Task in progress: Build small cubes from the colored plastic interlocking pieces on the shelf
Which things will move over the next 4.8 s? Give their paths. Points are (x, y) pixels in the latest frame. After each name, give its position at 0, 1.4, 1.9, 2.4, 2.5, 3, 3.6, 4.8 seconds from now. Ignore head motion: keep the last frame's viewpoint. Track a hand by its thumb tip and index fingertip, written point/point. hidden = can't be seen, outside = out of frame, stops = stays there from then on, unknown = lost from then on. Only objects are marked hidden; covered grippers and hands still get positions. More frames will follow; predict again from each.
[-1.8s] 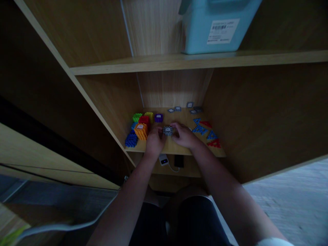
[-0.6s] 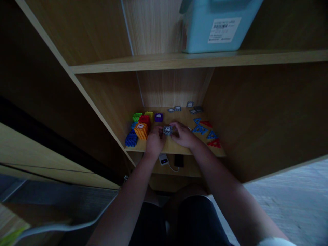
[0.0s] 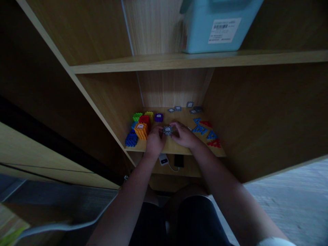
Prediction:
gray square tile with white picture: (171, 110) (171, 110) (172, 113) (173, 116) (173, 116) (174, 116) (177, 124) (167, 128)
left hand: (163, 135)/(163, 130) (165, 158)/(167, 149) stops
right hand: (172, 135)/(169, 126) (172, 128)/(173, 122) unknown

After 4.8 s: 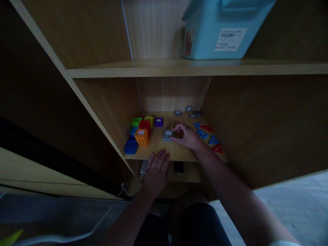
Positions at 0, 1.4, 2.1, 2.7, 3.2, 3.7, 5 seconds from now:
gray square tile with white picture: (178, 113) (178, 113) (178, 113) (178, 113) (177, 112) hidden (183, 118)
right hand: (171, 138)/(176, 132) (170, 139)/(175, 132) (170, 139)/(175, 133) (180, 126)/(179, 126) (177, 119)/(176, 115) unknown

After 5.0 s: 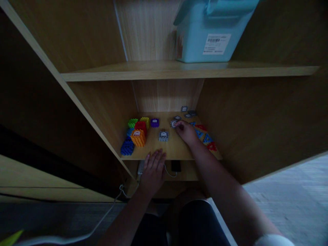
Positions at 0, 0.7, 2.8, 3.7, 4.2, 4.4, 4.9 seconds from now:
gray square tile with window pattern: (174, 124) (176, 124) (162, 131) (163, 133) stops
left hand: (164, 167)/(166, 154) (163, 167)/(166, 154) (160, 133)/(160, 137) unknown
right hand: (177, 127)/(176, 125) (178, 123)/(181, 122) (166, 137)/(166, 132) stops

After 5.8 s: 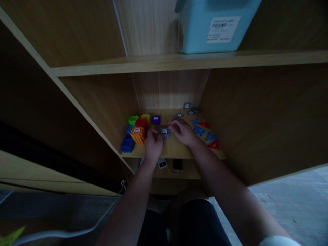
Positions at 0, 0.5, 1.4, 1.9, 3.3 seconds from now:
gray square tile with white picture: (179, 115) (179, 115) (181, 120) (176, 124) (164, 131)
right hand: (170, 128)/(170, 126) (171, 126)/(175, 118) (175, 125)/(178, 123) (177, 125)/(178, 122) (166, 135)/(169, 129)

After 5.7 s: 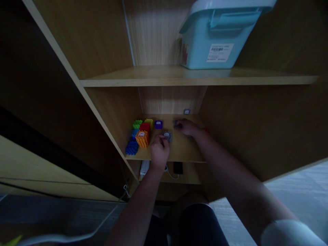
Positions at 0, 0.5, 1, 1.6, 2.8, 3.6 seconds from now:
plain gray square tile: (176, 124) (176, 128) (170, 131) (167, 134) stops
right hand: (176, 128)/(176, 126) (178, 132)/(179, 132) (171, 135)/(175, 130) (169, 138)/(173, 133) stops

